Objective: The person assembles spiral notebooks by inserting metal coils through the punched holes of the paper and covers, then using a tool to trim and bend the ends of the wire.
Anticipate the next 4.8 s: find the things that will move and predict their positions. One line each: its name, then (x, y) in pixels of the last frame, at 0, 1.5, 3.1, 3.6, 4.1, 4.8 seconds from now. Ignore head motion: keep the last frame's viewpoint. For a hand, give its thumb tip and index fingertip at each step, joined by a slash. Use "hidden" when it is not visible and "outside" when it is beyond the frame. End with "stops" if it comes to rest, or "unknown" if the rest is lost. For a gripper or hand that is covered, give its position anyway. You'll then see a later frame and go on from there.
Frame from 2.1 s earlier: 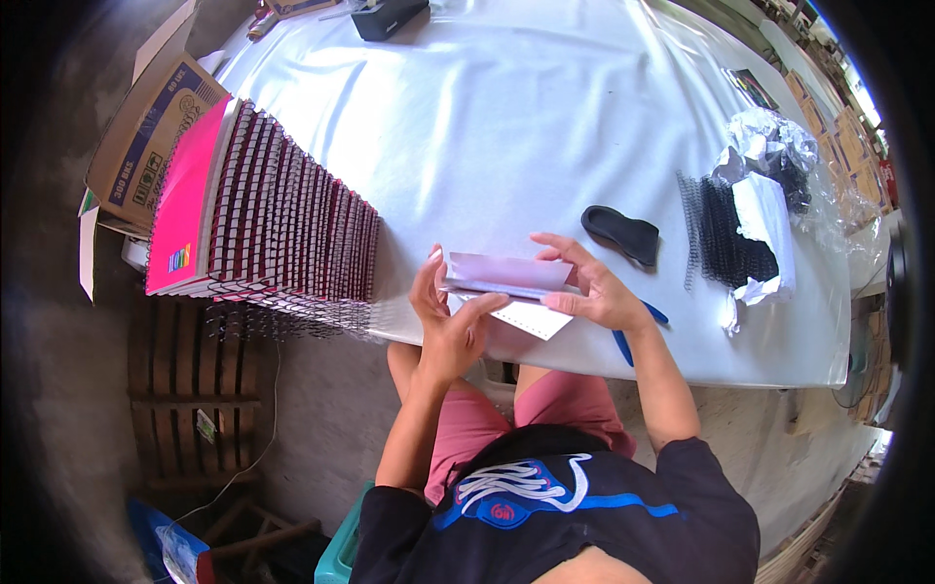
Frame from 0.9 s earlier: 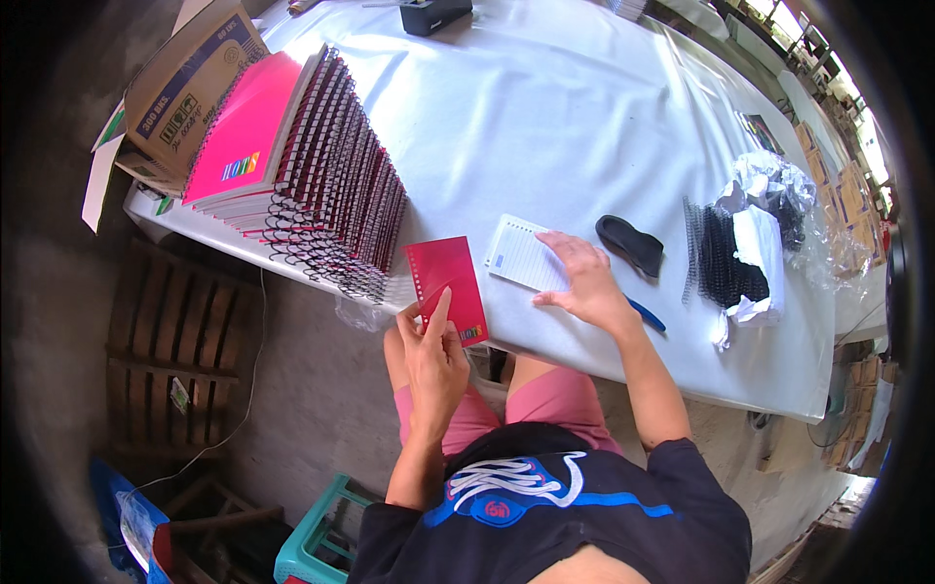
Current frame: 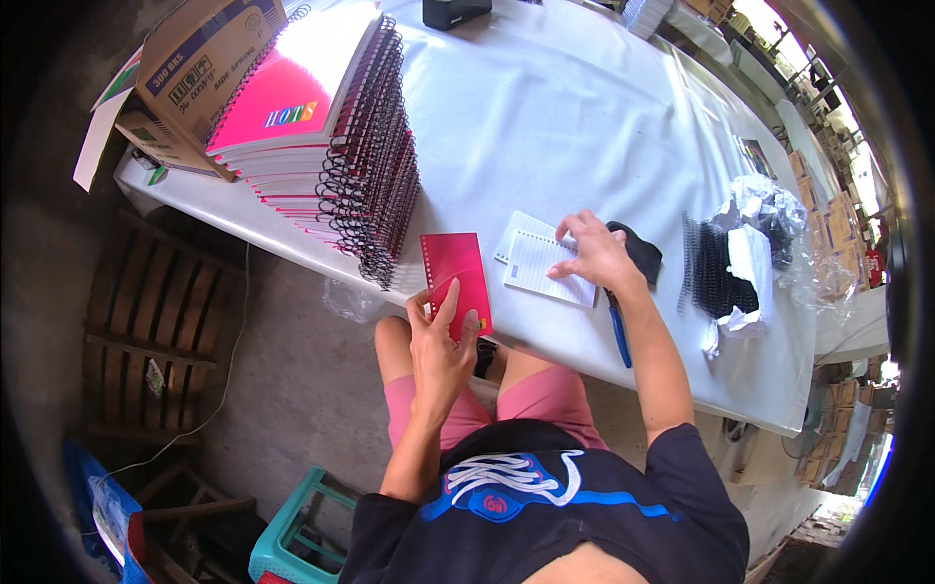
red-covered notebook: (456, 283) (462, 240) (461, 264) (447, 291) (557, 263) (564, 236)
white lined punched pages: (551, 269) (562, 254) (562, 254) (562, 254) (528, 237) (622, 230)
grey-white punched sheet: (520, 237) (595, 228) (548, 257) (568, 240) (542, 219) hidden
left hand: (471, 317)/(456, 281) (525, 281)/(509, 233) (482, 310)/(436, 235) (454, 316)/(408, 284) (575, 295)/(552, 274) (528, 249)/(535, 226)
right hand: (554, 279)/(565, 242) (610, 220)/(612, 210) (531, 257)/(530, 219) (466, 267)/(472, 218) (556, 256)/(571, 218) (587, 273)/(588, 235)

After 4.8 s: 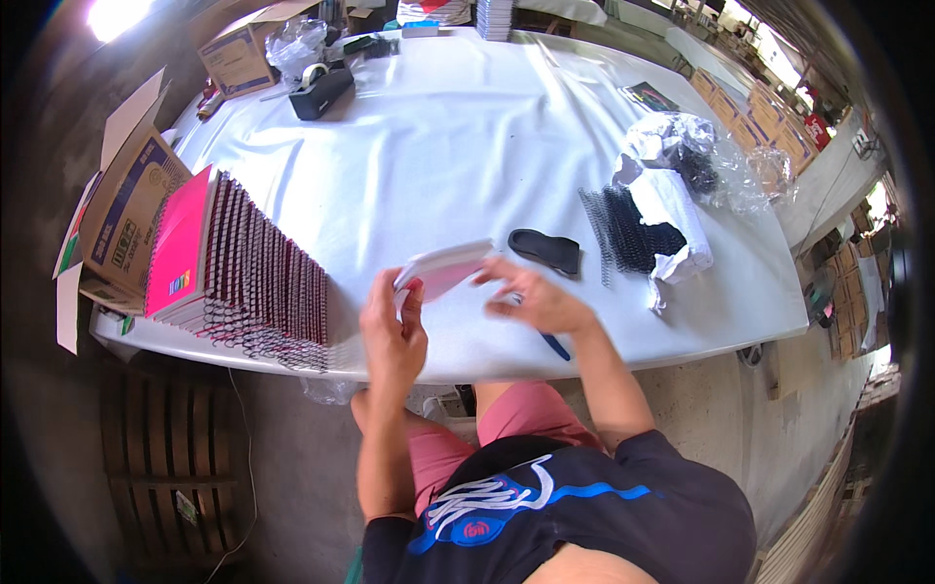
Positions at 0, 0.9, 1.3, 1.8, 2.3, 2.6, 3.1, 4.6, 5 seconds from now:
red-covered notebook: (444, 273) (438, 315) (449, 315) (450, 314) (452, 310) (455, 312) (460, 321) (463, 330) (477, 323)
black spiral coil: hidden (565, 212) (530, 311) (525, 309) (524, 312) (525, 312) (535, 327) (514, 335) (509, 316)
black rubber pad: (545, 250) (545, 250) (545, 250) (545, 250) (545, 250) (545, 250) (531, 251) (512, 292) (501, 285)
left hand: (417, 297)/(413, 276) (489, 316)/(454, 297) (497, 315)/(468, 297) (498, 315)/(469, 300) (498, 315)/(467, 292) (492, 317)/(467, 296) (492, 328)/(466, 315) (495, 342)/(453, 320) (490, 327)/(443, 301)
right hand: (485, 294)/(475, 260) (576, 230)/(561, 199) (523, 310)/(514, 295) (515, 311)/(508, 297) (517, 315)/(506, 299) (522, 314)/(507, 300) (554, 261)/(535, 240) (508, 299)/(494, 293) (497, 293)/(485, 287)

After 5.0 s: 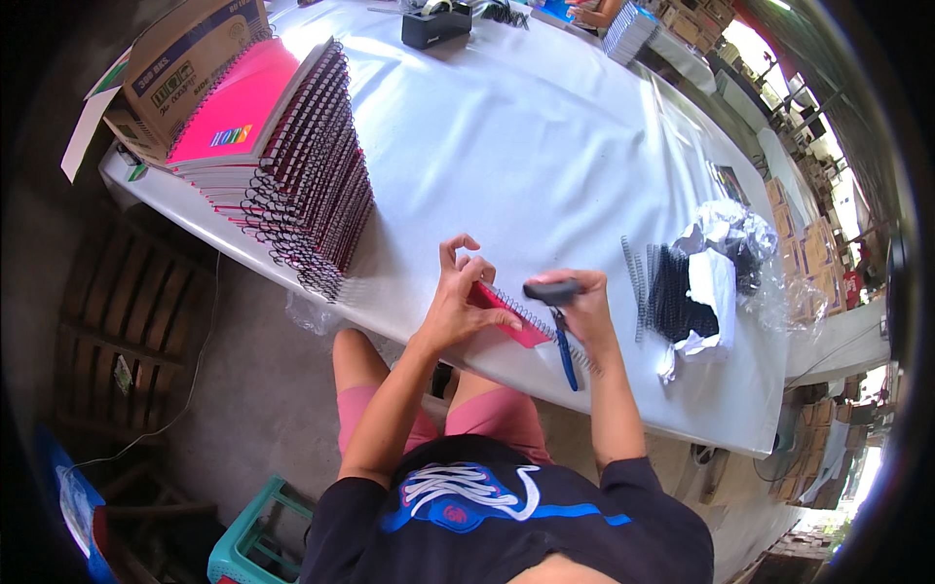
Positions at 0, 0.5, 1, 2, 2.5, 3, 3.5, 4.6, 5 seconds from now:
red-covered notebook: (508, 317) (504, 314) (504, 307) (483, 259) (492, 286) (505, 298) (194, 14) (211, 63) (256, 98)
black spiral coil: (542, 324) (525, 323) (518, 294) (497, 252) (510, 250) (530, 248) (297, 16) (246, 84) (291, 123)
black rubber pad: (554, 292) (503, 301) (548, 260) stops
blue-handled cutting pliers: (564, 339) (564, 339) (564, 339) (509, 346) (567, 324) hidden hidden (587, 335) (587, 335)
left hand: (519, 326)/(486, 281) (516, 331)/(469, 264) (484, 294)/(481, 280) (468, 305)/(472, 267) (431, 271)/(414, 240) (384, 363)/(347, 313) unknown
right hand: (539, 297)/(533, 286) (509, 287)/(499, 274) (556, 349)/(591, 315) (498, 376)/(501, 326) (558, 350)/(570, 314) (562, 282)/(620, 196) unknown

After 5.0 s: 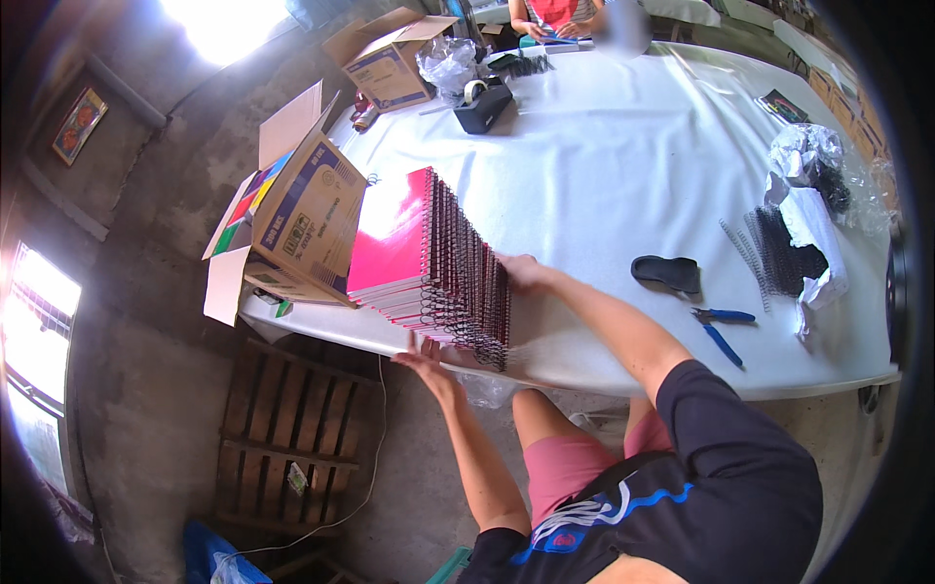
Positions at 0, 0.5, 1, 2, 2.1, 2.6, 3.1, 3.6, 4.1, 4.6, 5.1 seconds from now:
red-covered notebook: (392, 231) (395, 247) (418, 275) (474, 291) (423, 268) (413, 274) stops
black spiral coil: (428, 241) (422, 262) (433, 289) (512, 305) (456, 281) (439, 292) stops
stack of red spiral notebooks: (435, 266) (446, 277) (457, 292) (486, 305) (470, 295) (460, 304) stops
clear plastic bag of scraps: (818, 166) (818, 166) (818, 166) (818, 166) (818, 166) (818, 166) (812, 131) (785, 137) (785, 174) (775, 160) (682, 170)
left hand: (390, 354)/(403, 327) (461, 339)/(432, 326) (444, 328)/(417, 301) (395, 320)/(384, 291) (368, 337)/(382, 305) (384, 422)/(387, 416) (405, 429)/(405, 424) (403, 431)/(401, 425) (581, 435)/(548, 400) (786, 170)/(749, 154) (623, 163)/(629, 181)
right hand: (489, 256)/(482, 244) (528, 305)/(523, 285) (546, 282)/(524, 262) (531, 247)/(513, 279) (554, 263)/(546, 256) unknown

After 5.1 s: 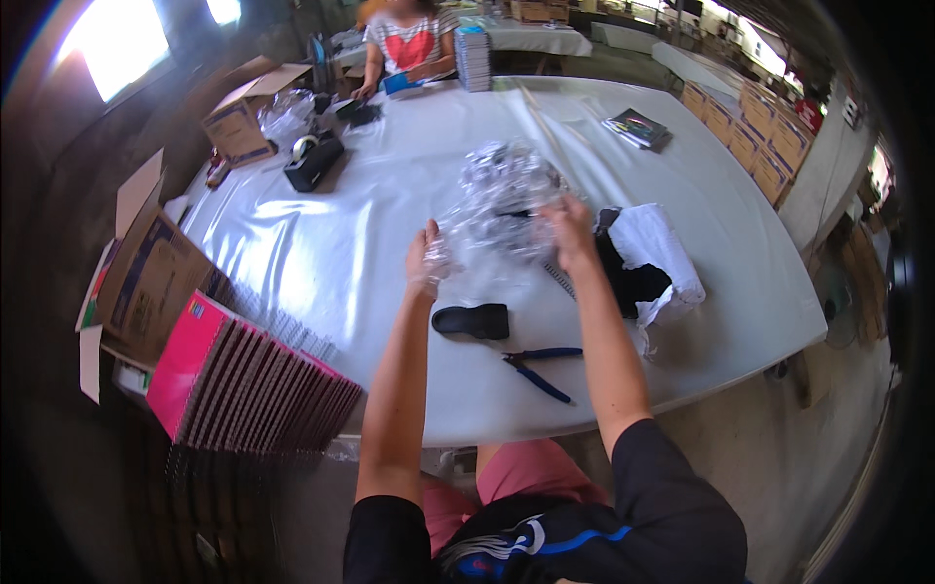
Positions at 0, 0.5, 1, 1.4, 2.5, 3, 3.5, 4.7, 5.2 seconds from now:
blue-handled cutting pliers: (538, 366) (538, 366) (538, 366) (555, 366) (371, 429) (365, 431) stops
clear plastic bag of scraps: (503, 212) (534, 230) (537, 232) (508, 363) stops
bunch of wire offcuts: hidden hidden hidden hidden hidden hidden (319, 443) (324, 444) (337, 451)
left hand: (438, 213)/(449, 229) (478, 263)/(493, 206) (516, 283)/(531, 238) (474, 502)/(477, 491) (326, 433)/(326, 429) (323, 434)/(326, 429) (325, 436)/(318, 427) (323, 440)/(323, 433) (301, 451)/(322, 433)
right hand: (547, 207)/(553, 208) (606, 240)/(611, 209) (545, 289)/(532, 262) (559, 376)/(578, 334) (387, 444)/(371, 421) (382, 440)/(375, 426) (382, 440)/(371, 421) (375, 436)/(368, 424) (375, 437)/(364, 418)

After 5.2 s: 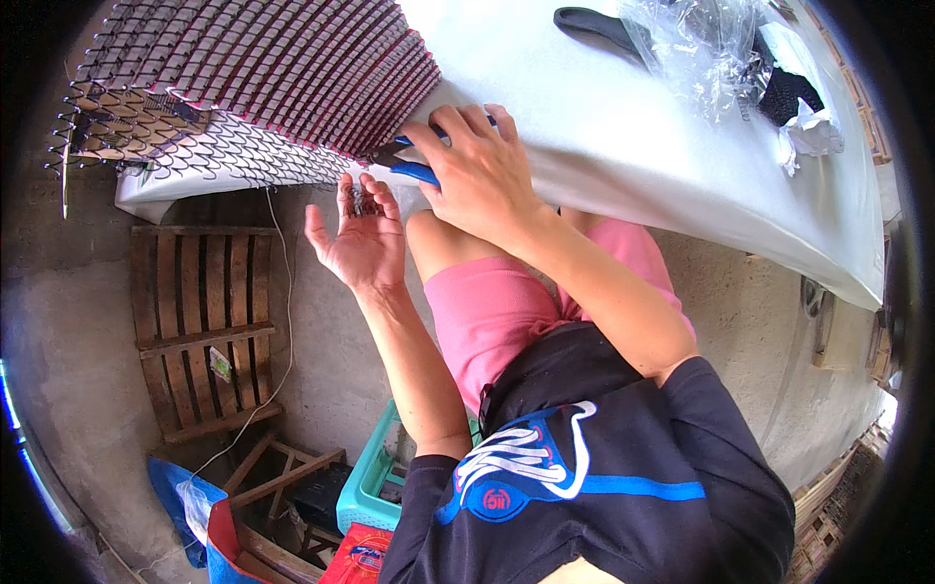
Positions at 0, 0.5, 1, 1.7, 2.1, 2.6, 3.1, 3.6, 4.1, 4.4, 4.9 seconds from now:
blue-handled cutting pliers: (409, 156) (391, 162) (398, 152) (391, 150) (387, 159) (373, 151) (380, 145) (372, 152) (374, 144) (369, 153) (363, 143)
bunch of wire offcuts: (364, 201) (336, 194) (340, 187) (334, 189) (334, 179) (320, 181) (319, 184) (315, 184) (306, 187) (303, 182) (298, 188)
left hand: (309, 205)/(344, 175) (324, 170)/(333, 163) (321, 175)/(333, 161) (324, 178)/(325, 163) (318, 182)/(323, 165) (304, 174)/(315, 165) (311, 176)/(306, 155) (310, 177)/(307, 156) (306, 174)/(308, 158) (300, 173)/(307, 160) (296, 179)/(288, 157)
right hand: (428, 171)/(416, 139) (416, 175)/(407, 149) (416, 167)/(405, 132) (417, 157)/(398, 128) (416, 171)/(397, 143) (402, 168)/(388, 135) (401, 166)/(389, 124) (395, 171)/(381, 134) (400, 157)/(382, 123) (398, 162)/(375, 135) (390, 151)/(366, 115)

